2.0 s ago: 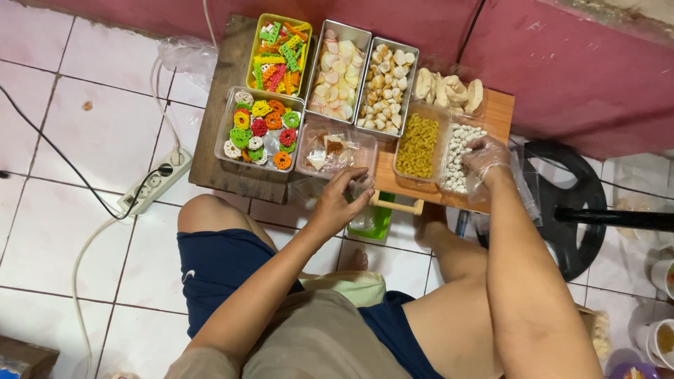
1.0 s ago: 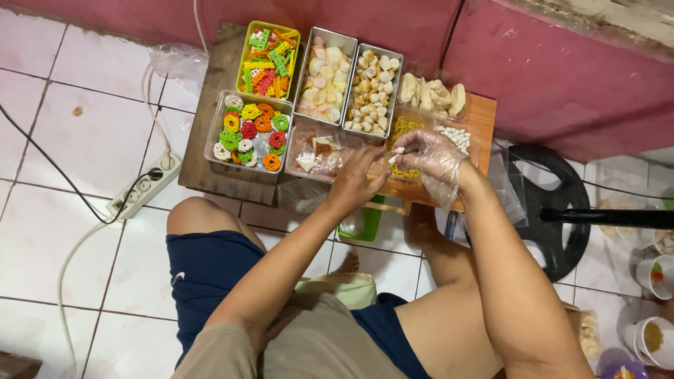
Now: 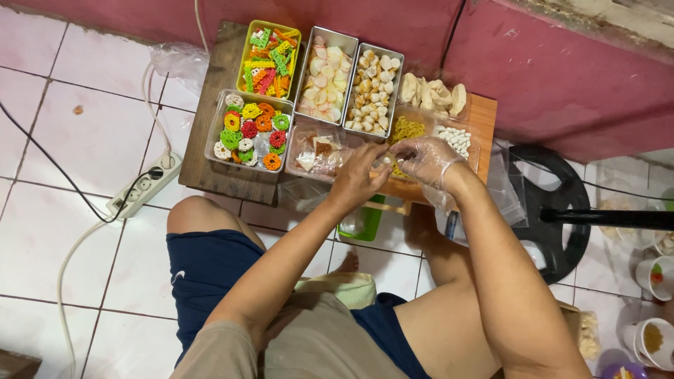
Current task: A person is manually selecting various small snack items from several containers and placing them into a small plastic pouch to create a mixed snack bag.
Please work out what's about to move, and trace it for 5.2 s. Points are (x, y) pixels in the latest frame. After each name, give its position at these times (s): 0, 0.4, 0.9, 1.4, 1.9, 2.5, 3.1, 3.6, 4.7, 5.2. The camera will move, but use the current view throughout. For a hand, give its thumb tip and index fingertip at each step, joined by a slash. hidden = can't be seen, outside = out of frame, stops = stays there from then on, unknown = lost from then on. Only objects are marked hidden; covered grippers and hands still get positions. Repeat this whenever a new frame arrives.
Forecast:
small clear plastic pouch: (382, 165) (383, 165) (383, 164) (384, 162) (384, 159) (381, 161) (383, 151) stops
left hand: (386, 170)/(387, 148) (389, 172)/(388, 147) (390, 172)/(388, 144) (390, 171)/(386, 141) (390, 171)/(386, 139) (384, 167)/(382, 135) (394, 169)/(377, 129) (392, 163)/(384, 131) (392, 164)/(384, 139) (394, 166)/(385, 138)
right hand: (405, 167)/(395, 153) (399, 164)/(395, 153) (400, 159)/(396, 150) (408, 156)/(396, 148) (404, 158)/(397, 150) (393, 163)/(389, 158) (406, 145)/(402, 142) (401, 155)/(398, 152) (438, 175)/(450, 158) (445, 175)/(446, 163)

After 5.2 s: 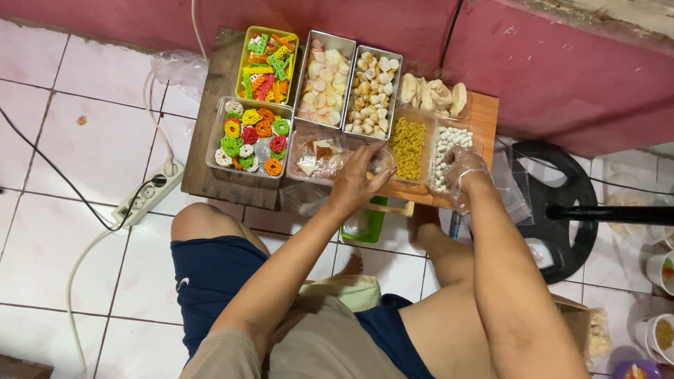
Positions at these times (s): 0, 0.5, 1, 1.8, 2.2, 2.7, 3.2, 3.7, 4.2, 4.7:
small clear plastic pouch: (380, 162) (383, 165) (384, 166) (400, 175) (402, 174) (401, 174) stops
pinch of small white snack balls: hidden hidden hidden (411, 172) (411, 170) (409, 172) (404, 171) (399, 175) (398, 172) (398, 169)
left hand: (392, 172)/(382, 144) (392, 175)/(387, 148) (393, 178)/(389, 151) (400, 185)/(404, 160) (402, 187)/(408, 161) (404, 186)/(406, 159) (404, 184)/(406, 157) (404, 182)/(407, 157) (402, 178)/(405, 153) (406, 176)/(404, 148)
right hand: (447, 178)/(447, 166) (452, 176)/(448, 167) (455, 170)/(454, 167) (423, 178)/(417, 168) (421, 177)/(417, 165) (422, 173)/(417, 163) (420, 175)/(415, 163) (419, 172)/(417, 161) (412, 172)/(410, 165) (414, 169)/(410, 166)

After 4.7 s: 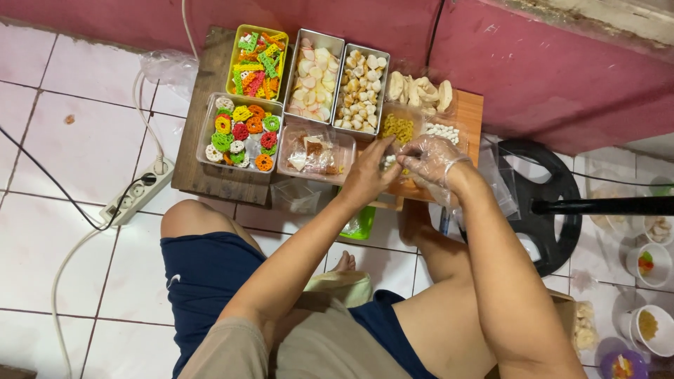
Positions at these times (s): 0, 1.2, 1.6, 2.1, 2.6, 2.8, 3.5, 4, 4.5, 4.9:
small clear plastic pouch: (390, 161) (386, 160) (387, 160) (391, 166) (392, 166) (392, 167) (392, 166) (388, 166) (389, 156) (377, 154)
left hand: (398, 166)/(395, 139) (396, 164)/(389, 144) (398, 166)/(391, 146) (403, 169)/(395, 148) (403, 172)/(396, 150) (403, 173)/(397, 152) (400, 175)/(397, 151) (397, 174)/(395, 148) (394, 168)/(385, 143) (388, 165)/(380, 141)
right hand: (406, 160)/(401, 157) (438, 182)/(437, 165) (435, 178)/(435, 166) (430, 172)/(432, 165) (430, 169)/(430, 163) (433, 170)/(431, 162) (420, 163)/(417, 153) (402, 168)/(398, 165) (407, 152)/(405, 148) (401, 153)/(398, 153)

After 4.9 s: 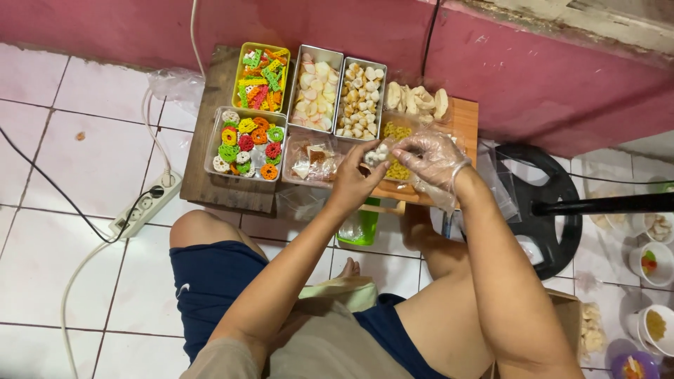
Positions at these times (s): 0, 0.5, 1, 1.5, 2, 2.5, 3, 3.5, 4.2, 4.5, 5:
right hand: (398, 154)/(396, 154) (398, 151)/(398, 160) (440, 174)/(442, 168) (432, 179)/(433, 171) (434, 180)/(434, 173) (436, 177)/(434, 171) (411, 157)/(412, 151) (399, 167)/(401, 160) (409, 146)/(406, 144) (444, 165)/(445, 160) (429, 175)/(429, 172)

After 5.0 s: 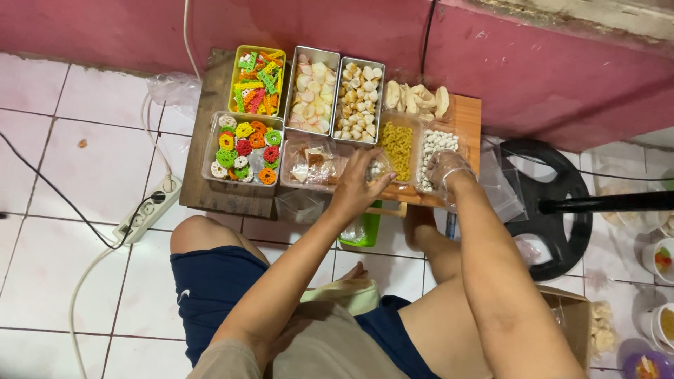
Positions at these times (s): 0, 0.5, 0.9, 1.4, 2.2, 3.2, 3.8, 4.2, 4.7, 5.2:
small clear plastic pouch: (377, 168) (378, 168) (374, 167) (374, 165) (370, 155) (318, 242) (325, 199) (333, 191) (317, 209) hidden
clear zip bag with mixed snacks: (300, 206) (300, 206) (300, 206) (300, 206) (300, 206) (300, 206) (311, 209) (317, 210) (319, 227) (316, 226)
left hand: (393, 177)/(380, 152) (390, 178)/(381, 152) (387, 175)/(375, 153) (385, 173)/(377, 149) (382, 163)/(376, 138) (313, 238)/(314, 230) (306, 207)/(303, 196) (296, 218)/(298, 211) (303, 232)/(302, 233) (297, 234)/(297, 232)
right hand: (430, 176)/(429, 172) (430, 170)/(430, 169) (405, 151)/(405, 142) (387, 159)/(386, 155) (381, 159)/(383, 156) (328, 238)/(330, 233) (339, 197)/(347, 196) (344, 188)/(350, 194) (331, 204)/(334, 205) (327, 211)/(332, 201)

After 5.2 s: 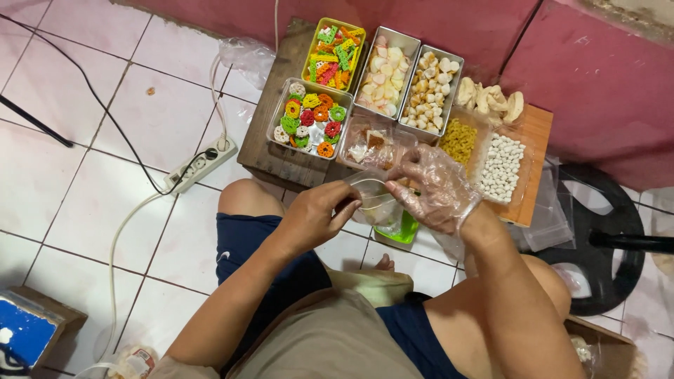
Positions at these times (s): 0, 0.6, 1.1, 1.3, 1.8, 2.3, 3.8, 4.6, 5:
small clear plastic pouch: hidden hidden (394, 167) (392, 167) (395, 167) (383, 163) hidden (353, 179) (345, 179)
clear zip bag with mixed snacks: (371, 202) (381, 173) (404, 185) (404, 186) (407, 185) (398, 180) (370, 213) (360, 195) (358, 196)
pale dumpling-shaped snack: hidden (524, 106) (524, 106) (524, 106) (524, 106) hidden hidden (429, 131) (411, 173)
left hand: (356, 203)/(356, 202) (338, 174)/(329, 134) (364, 167)/(381, 162) (364, 165)/(382, 163) (366, 166)/(381, 162) (355, 164)/(369, 163) (331, 199)/(343, 199) (326, 191)/(336, 185) (327, 192)/(337, 187)
right hand: (387, 188)/(390, 181) (436, 174)/(431, 168) (466, 139)/(462, 132) (467, 136)/(463, 129) (471, 130)/(468, 121) (534, 105)/(544, 72) (505, 91)/(509, 87) (474, 128)/(457, 98) (437, 173)/(417, 149)

